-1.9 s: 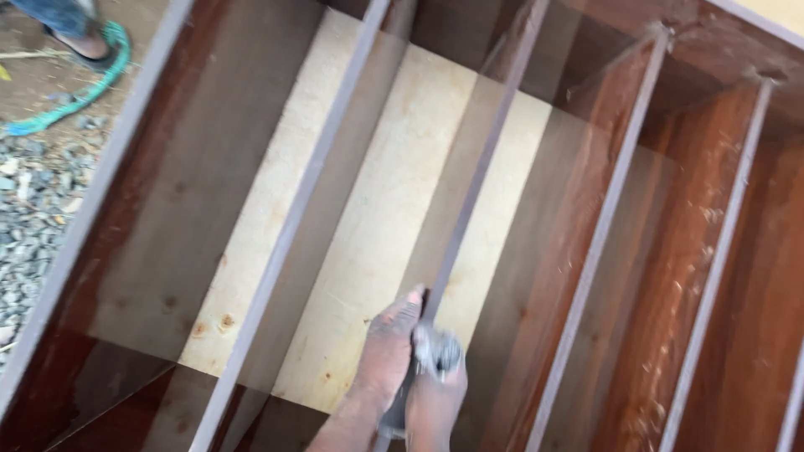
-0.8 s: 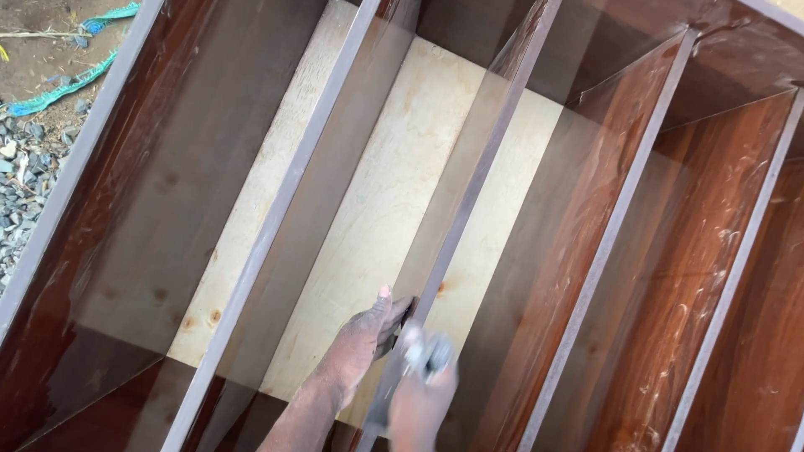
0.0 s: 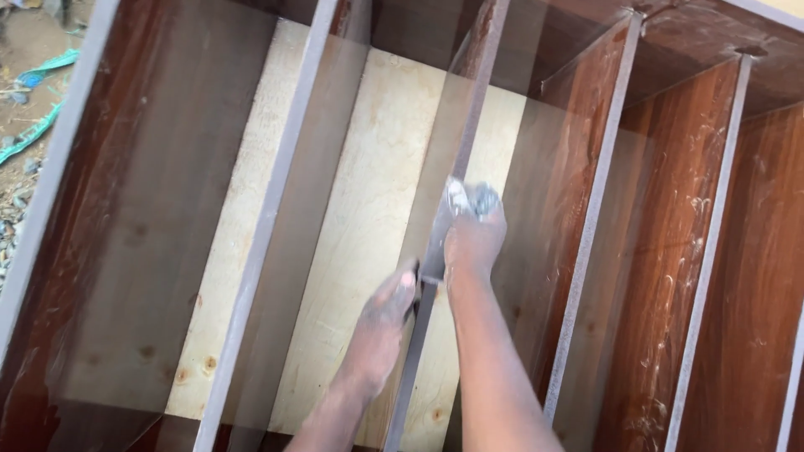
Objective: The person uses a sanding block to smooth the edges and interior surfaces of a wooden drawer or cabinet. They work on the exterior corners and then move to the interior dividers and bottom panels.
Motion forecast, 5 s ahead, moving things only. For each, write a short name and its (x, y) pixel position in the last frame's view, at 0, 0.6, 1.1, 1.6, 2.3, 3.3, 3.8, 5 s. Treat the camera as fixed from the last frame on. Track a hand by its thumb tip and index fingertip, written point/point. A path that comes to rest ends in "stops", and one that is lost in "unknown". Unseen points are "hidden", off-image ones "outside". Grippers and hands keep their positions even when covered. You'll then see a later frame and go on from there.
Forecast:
folded gray sandpaper: (452, 216) (460, 170) (467, 176) (465, 201) (456, 254) (474, 116) (489, 86) (480, 126)
left hand: (410, 269)/(415, 255) (429, 169)/(434, 191) (465, 133)/(467, 146) (450, 157)/(453, 153) (449, 133)/(456, 156) (434, 117)/(463, 127) (459, 79)/(468, 98) (463, 110)/(465, 120)
right hand: (451, 196)/(468, 196) (457, 150)/(479, 149) (463, 159)/(478, 155) (466, 171)/(459, 183) (445, 228)/(453, 237) (476, 83)/(479, 105) (483, 74)/(497, 72) (478, 102)/(480, 117)

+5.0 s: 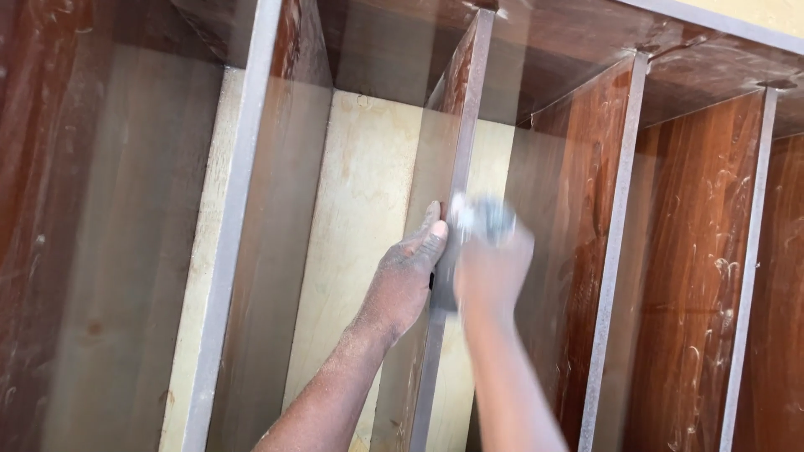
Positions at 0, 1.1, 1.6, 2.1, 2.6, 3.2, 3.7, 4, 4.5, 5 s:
folded gray sandpaper: (467, 231) (470, 265) outside outside outside outside outside outside outside outside
left hand: (445, 222)/(450, 213) (423, 337)/(420, 307) (423, 451)/(410, 395) outside outside outside outside outside outside outside
right hand: (462, 202)/(466, 222) (459, 247)/(460, 267) outside outside outside outside outside outside outside outside

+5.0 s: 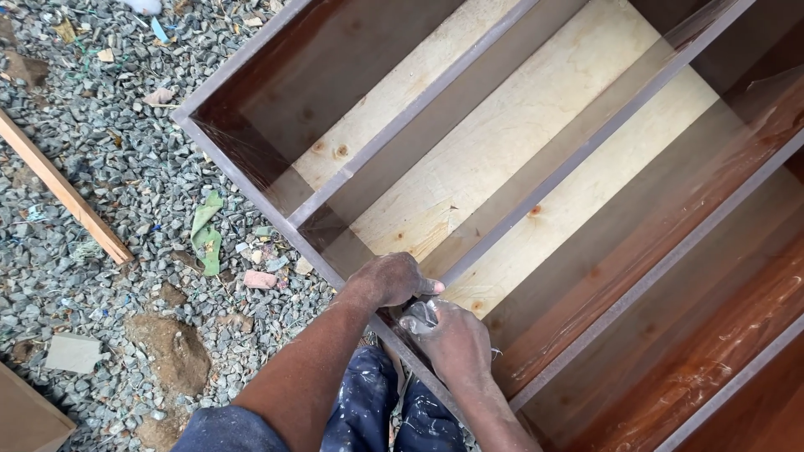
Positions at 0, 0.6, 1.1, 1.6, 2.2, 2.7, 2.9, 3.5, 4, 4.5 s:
folded gray sandpaper: (421, 313) (444, 287) (431, 306) (378, 225) (301, 213) (340, 194) (406, 245) (413, 320) (518, 362) (521, 408)
left hand: (446, 282)/(411, 298) (451, 255)/(414, 278) (433, 254)/(426, 268) (361, 180)/(355, 157) (263, 199)/(251, 207) (301, 230)/(264, 214) (318, 254)/(278, 229) (446, 278)/(416, 305) (431, 307)/(444, 268) (512, 349)/(502, 330)
right hand: (412, 314)/(425, 331) (426, 301)/(433, 316) (426, 311)/(430, 307) (359, 217)/(374, 225) (303, 219)/(318, 231) (327, 174)/(343, 196) (386, 234)/(396, 239) (411, 315)/(417, 327) (498, 356)/(497, 358) (514, 407)/(533, 419)

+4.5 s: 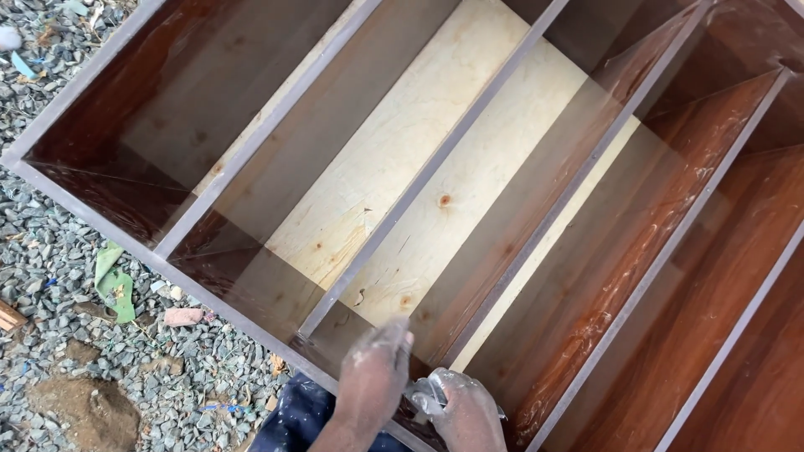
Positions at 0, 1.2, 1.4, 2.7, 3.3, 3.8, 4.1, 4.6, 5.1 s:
folded gray sandpaper: (427, 395) (434, 398) (438, 392) (443, 377) (441, 384) (442, 395) (430, 411) (429, 415) (445, 383)
left hand: (404, 342)/(397, 325) (387, 370)/(386, 384) (399, 386)/(397, 394) (411, 379)/(397, 384) (400, 378)/(396, 387) (401, 381)/(394, 394) (399, 383)/(397, 389) (420, 365)/(399, 386) (407, 374)/(396, 398)
right hand: (421, 396)/(439, 403) (417, 400)/(430, 395) (426, 398)/(439, 407) (430, 391)/(440, 388) (430, 395)/(436, 400) (430, 399)/(433, 403) (425, 414)/(433, 412) (416, 413)/(432, 425) (434, 394)/(442, 385)

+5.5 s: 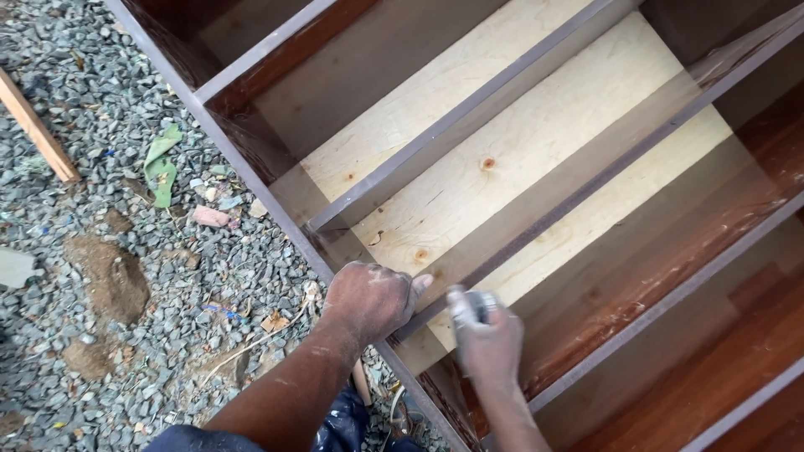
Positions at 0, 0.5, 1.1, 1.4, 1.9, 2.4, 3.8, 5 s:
folded gray sandpaper: (470, 311) (464, 314) (428, 319) (414, 335) (416, 335) (417, 336) (492, 291) (471, 303)
left hand: (429, 286)/(387, 316) (422, 283)/(385, 313) (417, 283)/(389, 309) (420, 283)/(391, 309) (422, 285)/(390, 313) (423, 284)/(392, 309) (440, 310)/(396, 299) (438, 296)/(387, 309)
right hand: (449, 308)/(453, 324) (443, 320)/(448, 311) (430, 313)/(432, 332) (412, 333)/(418, 340) (403, 341)/(410, 352) (411, 339)/(419, 349) (487, 282)/(499, 284) (442, 292)/(452, 298)

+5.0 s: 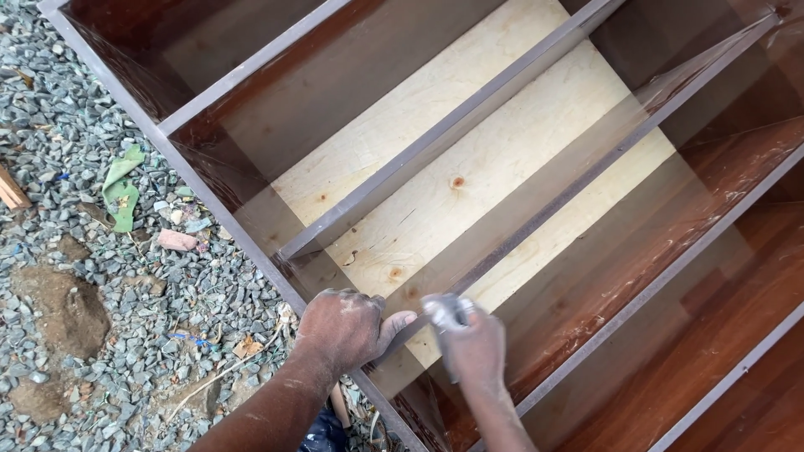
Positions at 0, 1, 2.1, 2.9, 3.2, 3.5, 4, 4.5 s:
folded gray sandpaper: (445, 319) (401, 349) (507, 265) (518, 244) (448, 302) (494, 270) (449, 295) (473, 290)
left hand: (412, 314)/(363, 327) (418, 324)/(361, 331) (424, 290)/(400, 300) (456, 262)/(459, 265) (430, 257)/(457, 270) (424, 263)/(448, 276) (418, 250)/(450, 269) (459, 239)/(471, 255)
right hand: (416, 310)/(426, 314) (390, 352)/(399, 370) (518, 255)/(506, 263) (529, 233)/(516, 246) (444, 277)/(447, 283) (506, 256)/(500, 253) (451, 270)/(449, 278) (487, 264)/(485, 282)

